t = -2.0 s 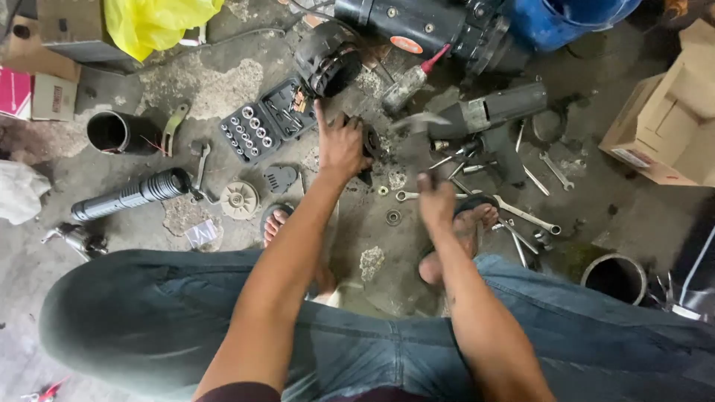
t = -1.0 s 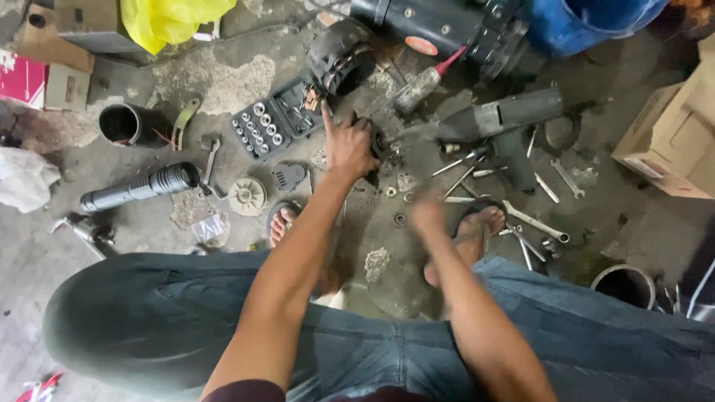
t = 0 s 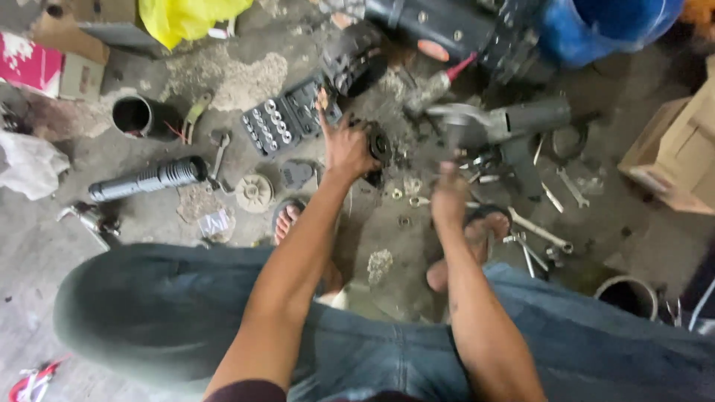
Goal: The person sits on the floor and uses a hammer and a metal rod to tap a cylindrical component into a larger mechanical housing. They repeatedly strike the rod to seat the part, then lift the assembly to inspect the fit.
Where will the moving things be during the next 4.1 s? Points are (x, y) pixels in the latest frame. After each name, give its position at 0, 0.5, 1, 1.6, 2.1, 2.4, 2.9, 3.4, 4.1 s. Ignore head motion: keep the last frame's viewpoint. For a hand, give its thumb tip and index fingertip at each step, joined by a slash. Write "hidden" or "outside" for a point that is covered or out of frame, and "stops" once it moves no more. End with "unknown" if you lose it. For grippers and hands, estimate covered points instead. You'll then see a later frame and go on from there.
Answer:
claw hammer: (455, 148) (502, 146) (403, 174) (480, 149) (408, 172) (418, 165) (424, 153) (487, 141) (455, 155)
right hand: (449, 162)/(437, 183) (469, 169)/(462, 171) (419, 191)/(423, 192) (444, 167)/(440, 173) (414, 186)/(417, 197) (435, 182)/(442, 187) (426, 168)/(427, 186) (451, 167)/(447, 180) (441, 165)/(432, 181)

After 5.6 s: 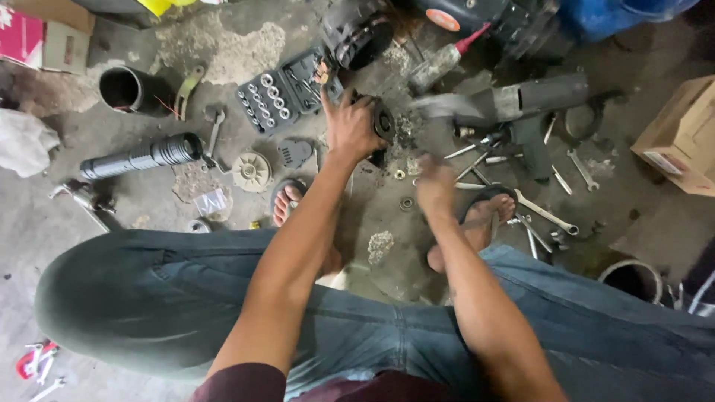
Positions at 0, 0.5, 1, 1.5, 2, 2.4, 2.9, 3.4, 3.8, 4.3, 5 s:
claw hammer: (436, 143) (454, 183) (457, 170) stops
dark alternator housing with fan and pulley: (377, 126) (372, 129) (371, 129) (375, 128) (374, 127) (372, 125) (373, 124) (372, 126) (372, 125) (373, 127) (358, 135)
short cylindrical metal socket: (465, 132) (465, 132) (459, 127) (429, 117) (397, 114) (390, 119) (391, 117) (393, 118) (392, 119) (427, 126) hidden
left hand: (382, 144)/(373, 111) (378, 146)/(373, 110) (384, 153)/(361, 115) (378, 150)/(365, 113) (376, 145)/(365, 109) (375, 144)/(366, 110) (375, 146)/(366, 109) (376, 146)/(365, 109) (375, 146)/(365, 109) (377, 148)/(364, 107) (364, 175)/(329, 126)
right hand: (427, 161)/(426, 176) (458, 189)/(467, 192) (463, 125)/(478, 138) (410, 120)/(421, 120) (388, 112)/(412, 128) (384, 127)/(397, 110) (383, 122)/(397, 108) (385, 124)/(402, 107) (383, 125)/(397, 121) (415, 130)/(433, 113) (367, 147)/(380, 110)

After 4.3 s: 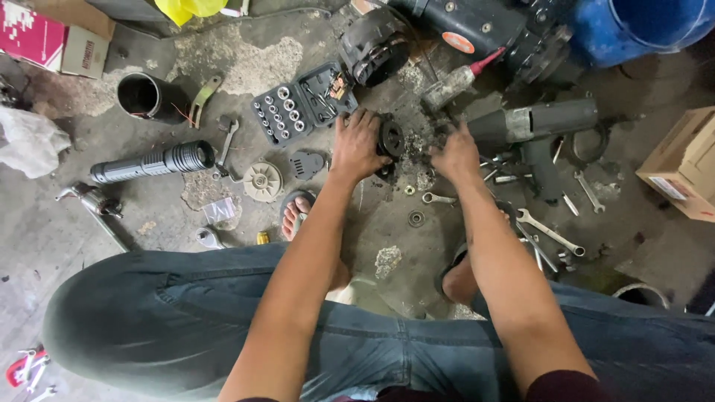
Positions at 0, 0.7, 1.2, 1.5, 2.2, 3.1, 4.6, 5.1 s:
dark alternator housing with fan and pulley: (384, 141) (369, 148) (371, 152) (370, 151) (373, 147) (364, 144) (381, 138) (382, 141)
left hand: (387, 162)/(377, 122) (373, 187)/(340, 138) (367, 182)/(351, 137) (369, 178)/(351, 135) (384, 180)/(363, 143) (337, 133)/(338, 134) (354, 127)/(352, 121) (354, 128)/(352, 123)
right hand: (425, 146)/(443, 130) (378, 161)/(392, 124) (387, 165)/(394, 128) (384, 166)/(397, 128) (382, 163)/(392, 123) (368, 168)/(372, 125) (382, 161)/(395, 119) (379, 162)/(393, 120)

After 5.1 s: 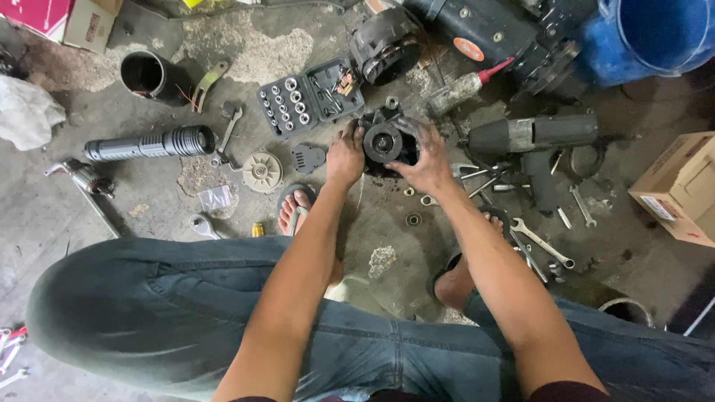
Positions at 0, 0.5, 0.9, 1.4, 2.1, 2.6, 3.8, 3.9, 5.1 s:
dark alternator housing with fan and pulley: (385, 143) (386, 144) (387, 142) (386, 141) (386, 141) (386, 141) (387, 142) (387, 142) (408, 149)
left hand: (359, 128)/(356, 122) (361, 132)/(357, 128) (363, 131)/(358, 124) (361, 130)/(357, 123) (362, 130)/(357, 126) (362, 129)/(358, 124) (361, 130)/(356, 117) (360, 131)/(357, 117) (387, 120)/(372, 144)
right hand: (382, 164)/(399, 123) (385, 167)/(399, 128) (386, 165)/(402, 125) (385, 164)/(402, 125) (388, 165)/(402, 124) (387, 164)/(402, 124) (387, 167)/(402, 126) (389, 164)/(403, 125) (406, 178)/(430, 135)

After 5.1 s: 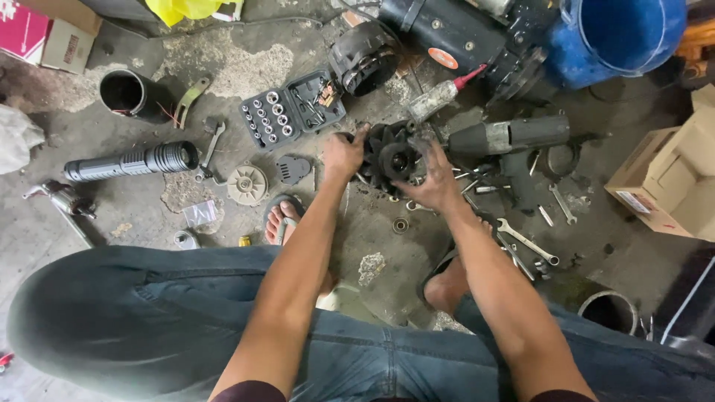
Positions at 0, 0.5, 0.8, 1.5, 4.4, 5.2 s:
claw hammer: hidden hidden (446, 197) (570, 149) (614, 198) (492, 127)
dark alternator housing with fan and pulley: (391, 157) (381, 166) (385, 172) (395, 169) stops
left hand: (369, 129)/(356, 153) (381, 137)/(364, 137) (401, 156)/(388, 141) (409, 159)/(389, 127) (400, 172)/(388, 170) (398, 170)/(394, 156)
right hand: (391, 186)/(411, 143) (420, 185)/(443, 168) (447, 206)/(460, 195) (594, 182)/(616, 181) (632, 224)/(638, 199) (519, 141)/(521, 127)

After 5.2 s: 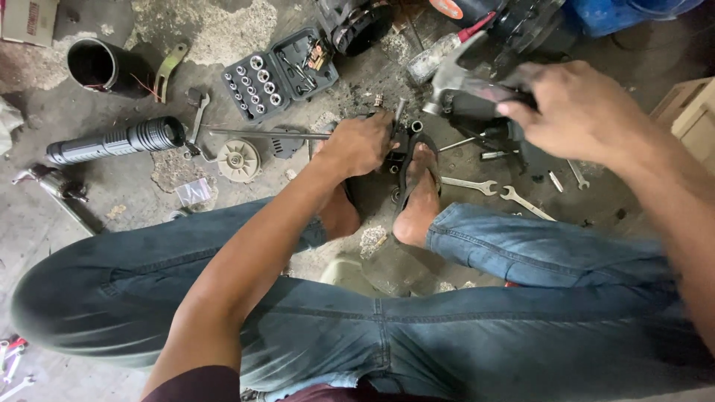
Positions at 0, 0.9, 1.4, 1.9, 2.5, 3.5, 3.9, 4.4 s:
claw hammer: (488, 90) (592, 5) (598, 11) (476, 77) (462, 99) (505, 103) (498, 108) (487, 108)
T-handle metal rod wrench: (307, 136) (311, 128) (311, 122) (313, 128) (313, 130) (301, 109) (303, 117) (298, 115)
left hand: (386, 143)/(382, 126) (396, 146)/(392, 124) (393, 145)/(397, 124) (398, 144)/(391, 134) (394, 149)/(395, 131) (389, 123)/(359, 107) (370, 121)/(349, 108) (355, 117)/(346, 106)
right hand: (517, 106)/(521, 90) (593, 26)/(575, 24) (570, 30)/(564, 7) (495, 97)/(479, 78) (501, 103)/(502, 107) (505, 126)/(516, 122) (502, 131)/(504, 119) (493, 131)/(501, 119)

